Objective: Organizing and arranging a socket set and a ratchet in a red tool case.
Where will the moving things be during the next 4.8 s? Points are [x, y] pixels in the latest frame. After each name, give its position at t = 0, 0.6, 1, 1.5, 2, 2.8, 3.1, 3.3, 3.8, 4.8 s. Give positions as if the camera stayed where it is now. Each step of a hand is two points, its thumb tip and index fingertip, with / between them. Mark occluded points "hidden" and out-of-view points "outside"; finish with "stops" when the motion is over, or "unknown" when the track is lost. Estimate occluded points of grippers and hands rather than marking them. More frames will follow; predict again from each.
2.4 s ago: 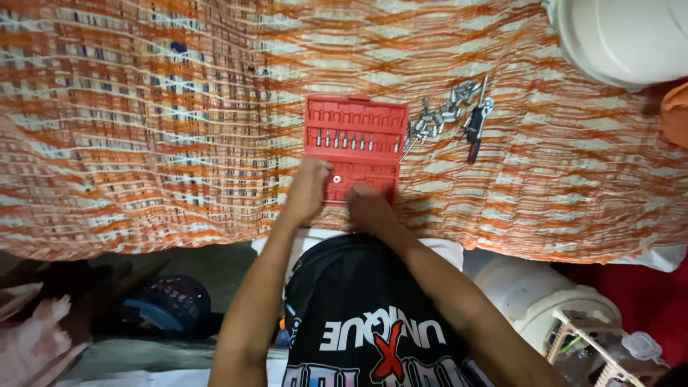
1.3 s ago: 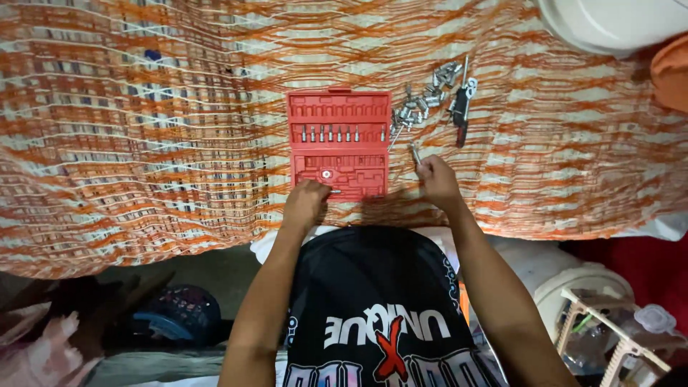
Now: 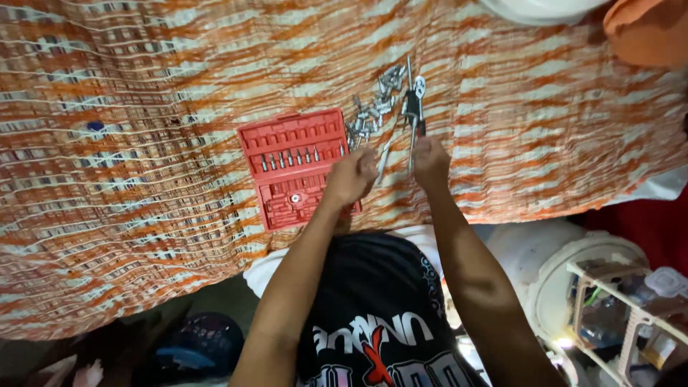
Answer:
steel sliding T-bar: [383, 164] [395, 142] stops
bunch of steel bit sockets: [307, 156] [307, 156] [307, 156] [307, 156] [300, 156] [315, 156] [320, 156] [355, 131] [368, 115] hidden
left hand: [374, 170]/[367, 151] [270, 221]/[258, 203] [290, 215]/[292, 195] [266, 186]/[265, 172] [273, 167]/[271, 162] [282, 162]/[279, 161] [281, 155]/[280, 152] [315, 137]/[311, 135] [252, 152]/[252, 147] [276, 170]/[275, 171]
right hand: [420, 143]/[420, 145] [353, 210]/[353, 205] [356, 207]/[357, 202] [347, 174]/[349, 159] [301, 162]/[303, 144] [310, 165]/[310, 161] [323, 149]/[327, 152] [344, 131]/[349, 138] [377, 115]/[381, 117] [290, 166]/[298, 164]

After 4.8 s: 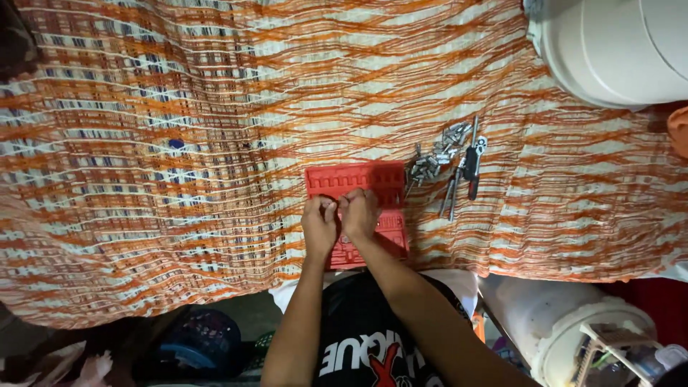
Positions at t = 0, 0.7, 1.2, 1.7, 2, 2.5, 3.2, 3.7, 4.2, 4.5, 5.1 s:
red plastic tool case: [357, 213] [358, 209] [337, 189] [343, 185] [343, 185] [343, 185] [349, 179] [355, 182] [352, 171] [346, 178] [346, 178]
ratchet wrench with black grip: [477, 168] [477, 168] [477, 168] [477, 168] [477, 168] [477, 168] [477, 168] [477, 168] [477, 168] [474, 160] [490, 156]
small steel bit socket: [398, 198] [398, 198] [398, 198] [404, 185] [406, 177] [442, 182] hidden hidden hidden hidden hidden
bunch of steel bit sockets: [341, 202] [356, 206] [436, 174] hidden hidden hidden hidden hidden hidden hidden hidden
left hand: [331, 205]/[329, 206] [310, 196]/[306, 200] [292, 177]/[290, 174] [392, 186]/[391, 170] [397, 172]/[390, 165] [424, 172]/[418, 170] [296, 207]/[299, 202] [314, 230]/[310, 216] [327, 223]/[307, 200] [349, 247]/[341, 225] unknown
right hand: [341, 200]/[349, 199] [360, 210]/[355, 203] [444, 162]/[439, 165] [469, 184]/[480, 170] [464, 207]/[462, 208] [467, 227]/[474, 216] [435, 220]/[437, 218] [403, 239]/[395, 215] [470, 183]/[465, 184] [477, 181]/[478, 179] [482, 175]/[477, 181]

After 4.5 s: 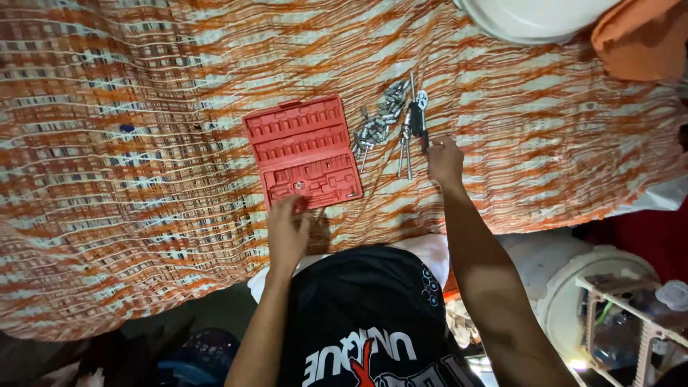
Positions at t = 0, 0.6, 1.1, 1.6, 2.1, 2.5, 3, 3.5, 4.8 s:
red plastic tool case: [302, 155] [302, 155] [302, 155] [302, 155] [302, 155] [302, 155] [302, 155] [307, 168] [306, 166]
ratchet wrench with black grip: [424, 121] [437, 115] [405, 137] [315, 182] [295, 179] [301, 182] [314, 185] [323, 193] [326, 190]
right hand: [433, 143]/[435, 142] [438, 138]/[434, 144] [411, 167]/[406, 163] [348, 197]/[347, 183] [338, 180]/[337, 173] [335, 181]/[336, 163] [336, 187]/[334, 178] [340, 191]/[342, 183] [350, 186]/[361, 176]

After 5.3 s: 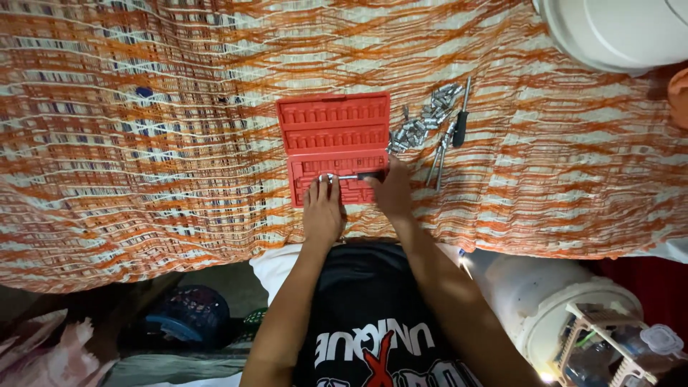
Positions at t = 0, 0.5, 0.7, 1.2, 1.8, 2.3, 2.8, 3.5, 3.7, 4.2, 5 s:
black-handled socket driver: [463, 113] [463, 113] [463, 113] [463, 113] [465, 113] [424, 181] [386, 205] [397, 202] [390, 197] [349, 200] [330, 218]
left hand: [339, 206]/[333, 175] [337, 201]/[329, 172] [336, 201]/[329, 171] [332, 216]/[328, 185] [289, 223]/[287, 209] [284, 226]/[285, 213] [292, 226]/[295, 217] [292, 222]/[294, 213] [292, 222]/[296, 213] [330, 217]/[327, 201] [313, 229]/[315, 213]
right hand: [365, 180]/[383, 156] [362, 170]/[389, 144] [365, 171]/[386, 148] [446, 170]/[453, 160] [453, 139]/[463, 143] [410, 200]/[411, 196] [369, 219]/[371, 212] [381, 208]/[383, 198] [376, 204]/[374, 195] [342, 209]/[337, 200] [358, 213]/[355, 207]

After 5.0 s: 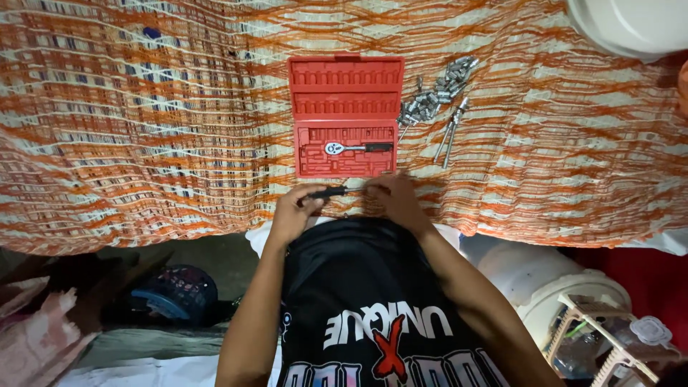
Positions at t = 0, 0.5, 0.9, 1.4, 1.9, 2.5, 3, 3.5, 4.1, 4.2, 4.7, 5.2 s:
black-handled socket driver: [344, 190] [337, 170] [346, 198] [352, 190] [356, 181] [372, 166] [361, 162] stops
left hand: [322, 204]/[325, 188] [311, 178]/[305, 158] [316, 204]/[315, 192] [322, 193]/[320, 180] [326, 190]/[324, 178] [358, 189]/[362, 174] [319, 191]/[322, 182] [340, 193]/[343, 165] [348, 203]/[349, 170] [348, 205]/[353, 172] [326, 195]/[331, 166] [301, 175]/[292, 149]
right hand: [370, 190]/[366, 184] [371, 177]/[370, 171] [373, 200]/[372, 191] [379, 197]/[380, 184] [384, 190]/[389, 170] [371, 166]/[367, 153] [371, 165]/[364, 160] [372, 166]/[369, 154] [384, 163]/[394, 153] [380, 163]/[392, 156] [431, 154]/[432, 153] [442, 154]/[446, 156]

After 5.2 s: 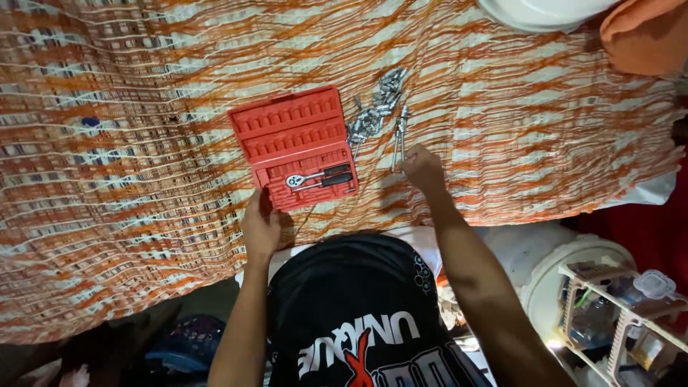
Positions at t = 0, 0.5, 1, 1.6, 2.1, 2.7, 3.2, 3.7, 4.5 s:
steel extension bar: [403, 153] [409, 185] [337, 194] [312, 188] [306, 203] stops
left hand: [273, 211]/[259, 189] [266, 214]/[264, 201] [310, 218]/[313, 206] [289, 207]/[279, 184] [286, 212]/[286, 205] [282, 216]/[286, 205] [278, 212]/[264, 202] [295, 203]/[279, 204] [296, 203]/[283, 207]
right hand: [407, 158]/[411, 159] [402, 188]/[403, 191] [328, 206]/[329, 200] [328, 197]/[322, 190] [334, 198]/[323, 188] [353, 194]/[350, 189] [338, 205]/[333, 197] [341, 210]/[327, 195] [329, 216]/[322, 199]

